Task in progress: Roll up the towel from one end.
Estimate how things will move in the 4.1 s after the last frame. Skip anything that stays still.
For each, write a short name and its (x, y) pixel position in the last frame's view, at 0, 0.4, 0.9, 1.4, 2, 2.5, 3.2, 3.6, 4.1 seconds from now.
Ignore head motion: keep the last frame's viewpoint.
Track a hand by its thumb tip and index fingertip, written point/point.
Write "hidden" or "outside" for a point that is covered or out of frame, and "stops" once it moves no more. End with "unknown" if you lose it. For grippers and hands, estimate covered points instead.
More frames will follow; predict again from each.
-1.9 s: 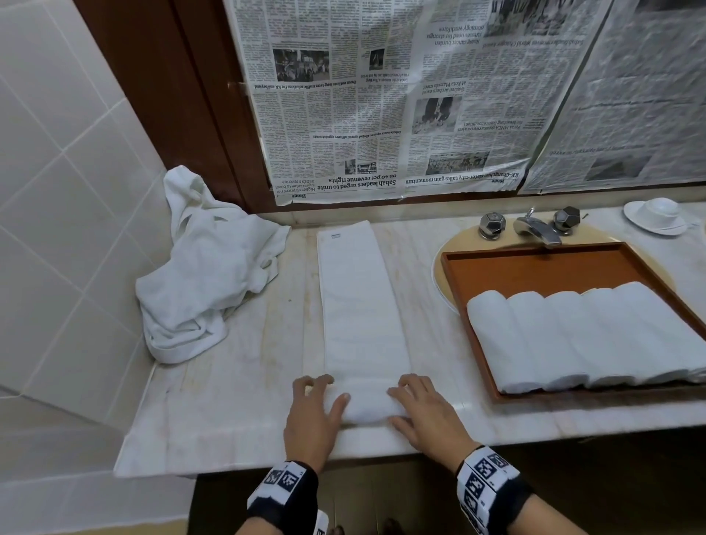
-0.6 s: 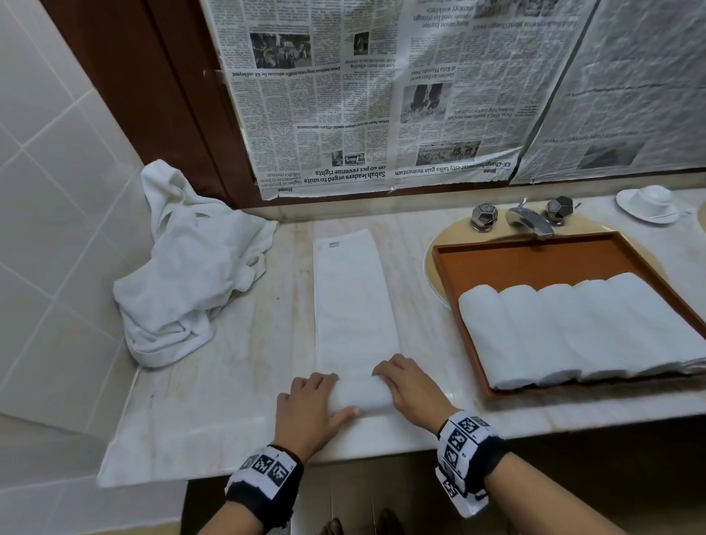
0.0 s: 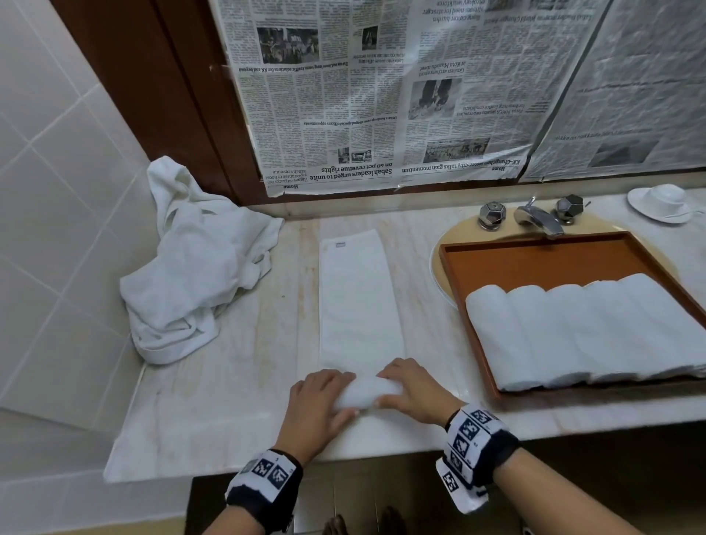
white hand towel: (362, 331) (357, 333) (360, 336) (365, 337) (365, 342) (362, 343) (361, 355) (363, 359) (367, 358)
left hand: (358, 409)/(353, 377) (356, 382)/(349, 374) (353, 400)/(347, 366) (358, 409)/(351, 369) (367, 402)/(351, 357) (373, 404)/(333, 364) (364, 393)/(352, 379) (363, 414)/(351, 369) (366, 405)/(352, 355)
right hand: (373, 399)/(374, 375) (377, 425)/(378, 385) (375, 373)/(377, 359) (366, 388)/(371, 371) (371, 388)/(378, 369) (382, 414)/(377, 384) (376, 403)/(382, 382) (375, 368)/(385, 383) (368, 392)/(377, 369)

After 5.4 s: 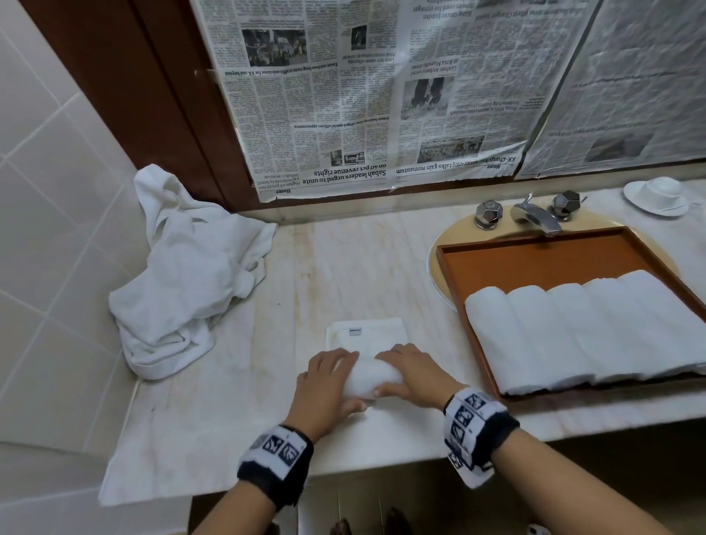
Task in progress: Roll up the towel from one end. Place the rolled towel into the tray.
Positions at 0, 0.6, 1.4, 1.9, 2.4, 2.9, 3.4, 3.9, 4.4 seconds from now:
white hand towel: (367, 366) (365, 377) (370, 378) (373, 392) (376, 418) (403, 431) (440, 405) (664, 347) outside
left hand: (366, 402)/(354, 351) (366, 407)/(348, 358) (372, 414)/(360, 351) (365, 419)/(354, 370) (360, 447)/(357, 401) (388, 463)/(393, 406) (421, 424)/(428, 379) (636, 355)/(636, 317) outside
right hand: (373, 389)/(374, 358) (376, 404)/(381, 367) (376, 397)/(375, 354) (395, 418)/(393, 359) (388, 454)/(402, 408) (407, 468)/(422, 417) (449, 432)/(467, 396) (689, 373)/(694, 350) outside

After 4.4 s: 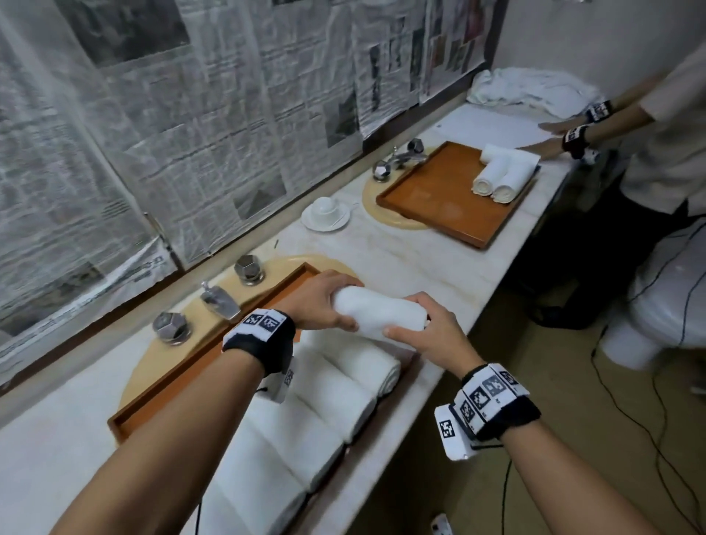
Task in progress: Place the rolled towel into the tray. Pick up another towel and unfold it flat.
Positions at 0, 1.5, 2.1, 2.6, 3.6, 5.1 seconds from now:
white hand towel: (379, 312) (375, 326) (376, 327) (375, 324) (369, 326) (381, 290)
left hand: (357, 328)/(360, 290) (338, 312)/(340, 288) (332, 306)/(334, 306) (335, 314)/(331, 306) (339, 313)/(351, 284) outside
right hand: (386, 331)/(402, 311) (383, 334)/(398, 326) (383, 337)/(396, 326) (382, 334)/(397, 321) (377, 330)/(389, 302) outside

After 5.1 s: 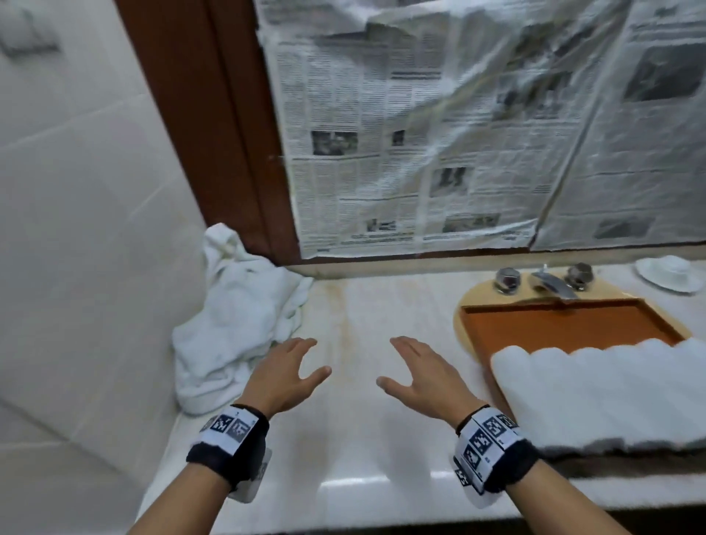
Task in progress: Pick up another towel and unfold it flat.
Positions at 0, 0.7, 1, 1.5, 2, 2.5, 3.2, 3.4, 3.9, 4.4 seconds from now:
white hand towel: (228, 331) (228, 331) (244, 322) (253, 361) (269, 394) (380, 429) (452, 440) (485, 444) (453, 508) (377, 520)
left hand: (328, 365)/(316, 338) (238, 303)/(227, 282) (232, 302)/(233, 297) (242, 333)/(252, 317) (250, 389)/(258, 370) (378, 334)/(378, 325) (436, 350)/(440, 346) (401, 355)/(412, 345) (328, 390)/(334, 394) (329, 452)/(325, 461)
right hand: (380, 374)/(393, 333) (270, 306)/(276, 288) (261, 311)/(266, 312) (276, 332)/(268, 312) (337, 349)/(340, 354) (395, 342)/(394, 300) (514, 433)/(549, 456) (598, 404)/(601, 428) (574, 419)/(569, 437) (433, 480)/(446, 510)

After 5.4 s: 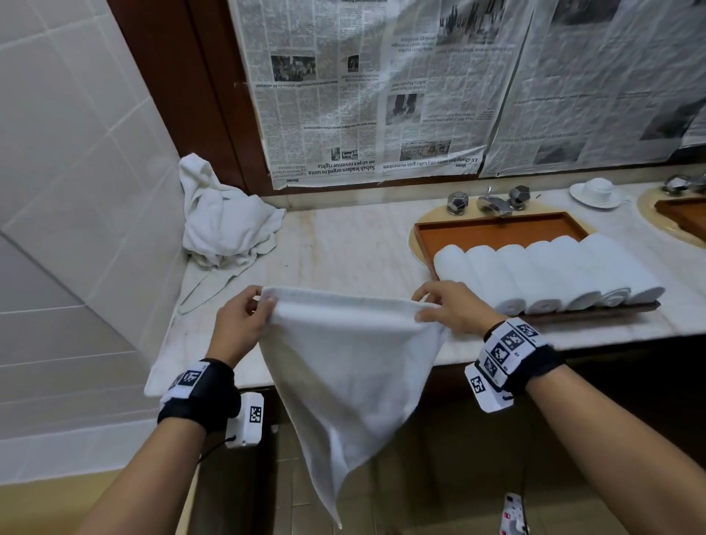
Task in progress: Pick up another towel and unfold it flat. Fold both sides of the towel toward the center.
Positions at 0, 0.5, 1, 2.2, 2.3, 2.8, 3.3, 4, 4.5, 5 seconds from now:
white hand towel: (351, 375) (345, 344) (335, 339) (347, 283) (348, 283) (344, 285) (344, 282) (344, 282) (344, 282) (350, 280)
left hand: (275, 297)/(275, 299) (257, 287)/(258, 289) (256, 276)/(256, 278) (287, 225)/(284, 230) (286, 226)/(285, 231) (300, 245)/(289, 238) (314, 243)/(300, 233) (330, 239)/(320, 231) (327, 240)/(317, 227) (388, 230)/(397, 229)
right hand: (417, 317)/(415, 306) (428, 269)/(430, 276) (423, 264)/(422, 266) (394, 218)/(391, 219) (392, 218)/(390, 220) (374, 235)/(379, 221) (363, 239)/(371, 227) (344, 242)/(348, 230) (386, 249)/(394, 241) (399, 264)/(401, 262)

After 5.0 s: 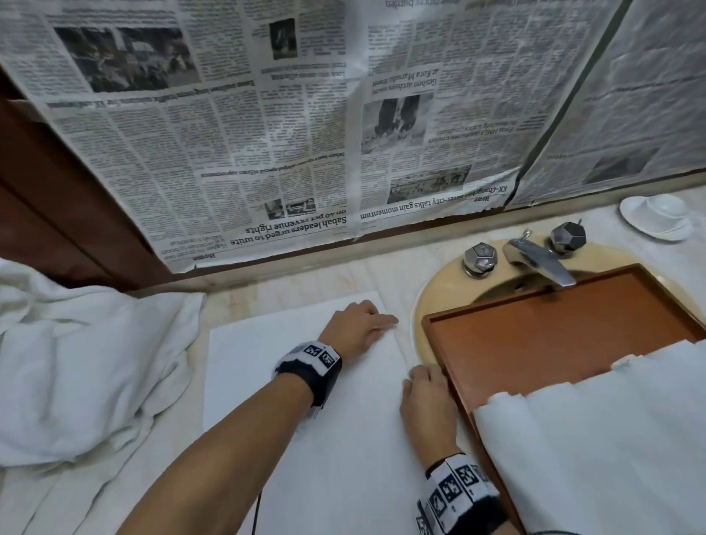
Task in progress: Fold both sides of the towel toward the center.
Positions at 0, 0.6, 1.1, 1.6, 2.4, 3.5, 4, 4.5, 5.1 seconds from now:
white hand towel: (329, 430) (339, 429) (328, 444) (291, 443) (300, 460) (310, 471) (315, 493) (308, 518) (317, 498)
left hand: (380, 328)/(394, 320) (377, 319)/(383, 319) (349, 304)/(356, 301) (222, 357)/(226, 358) (245, 394)/(248, 364) (253, 404)/(260, 399) (257, 422)/(258, 400) (279, 504)/(284, 452) (283, 519)/(272, 434)
right hand: (407, 393)/(410, 390) (410, 393)/(414, 394) (384, 379)/(388, 382) (252, 425)/(248, 420) (312, 425)/(322, 377) outside outside outside (329, 459)/(340, 411)

